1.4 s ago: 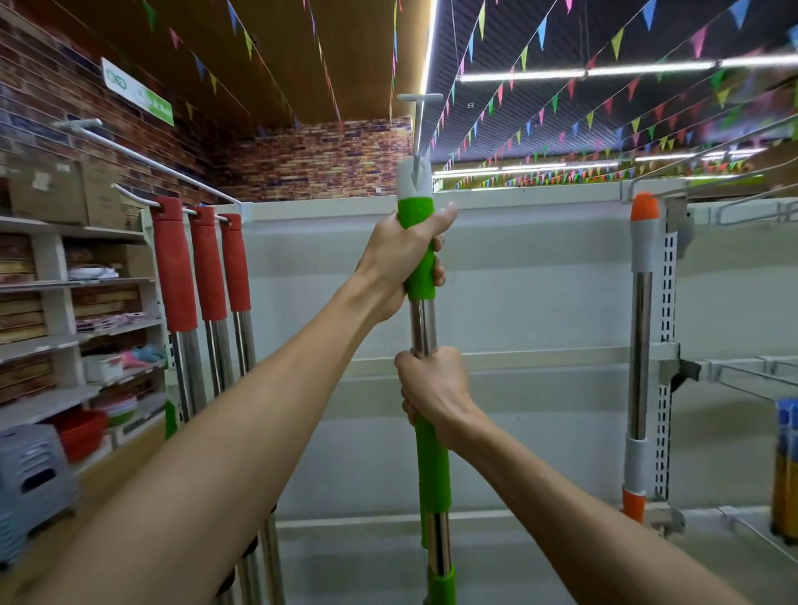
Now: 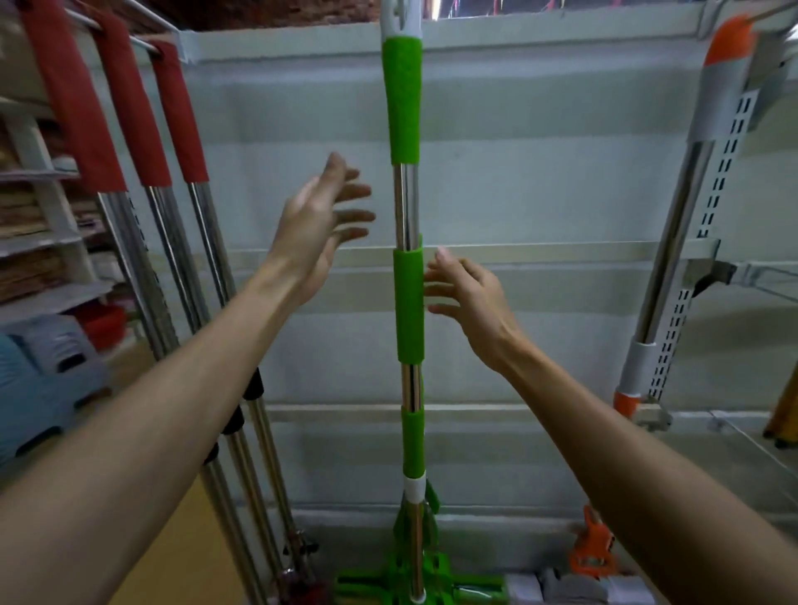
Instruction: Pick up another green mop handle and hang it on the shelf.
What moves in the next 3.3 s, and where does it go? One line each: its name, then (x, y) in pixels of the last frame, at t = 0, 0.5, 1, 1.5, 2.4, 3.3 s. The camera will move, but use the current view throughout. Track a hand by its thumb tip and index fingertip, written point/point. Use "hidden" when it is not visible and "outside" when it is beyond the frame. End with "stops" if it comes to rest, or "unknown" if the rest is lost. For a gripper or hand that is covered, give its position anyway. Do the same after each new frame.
red mop with plain black grip: (228, 409) (228, 409) (228, 409) (228, 409) (215, 396) (221, 391)
left hand: (336, 160)/(362, 179) (428, 391)/(412, 367) (419, 406)/(415, 388) (321, 399)/(322, 390) (220, 427)/(205, 412) (216, 424)/(204, 413)
right hand: (437, 249)/(426, 271) (440, 271)/(433, 271) (418, 271)/(412, 266) (395, 251)/(393, 256) (214, 365)/(212, 344) (212, 362)/(213, 339)

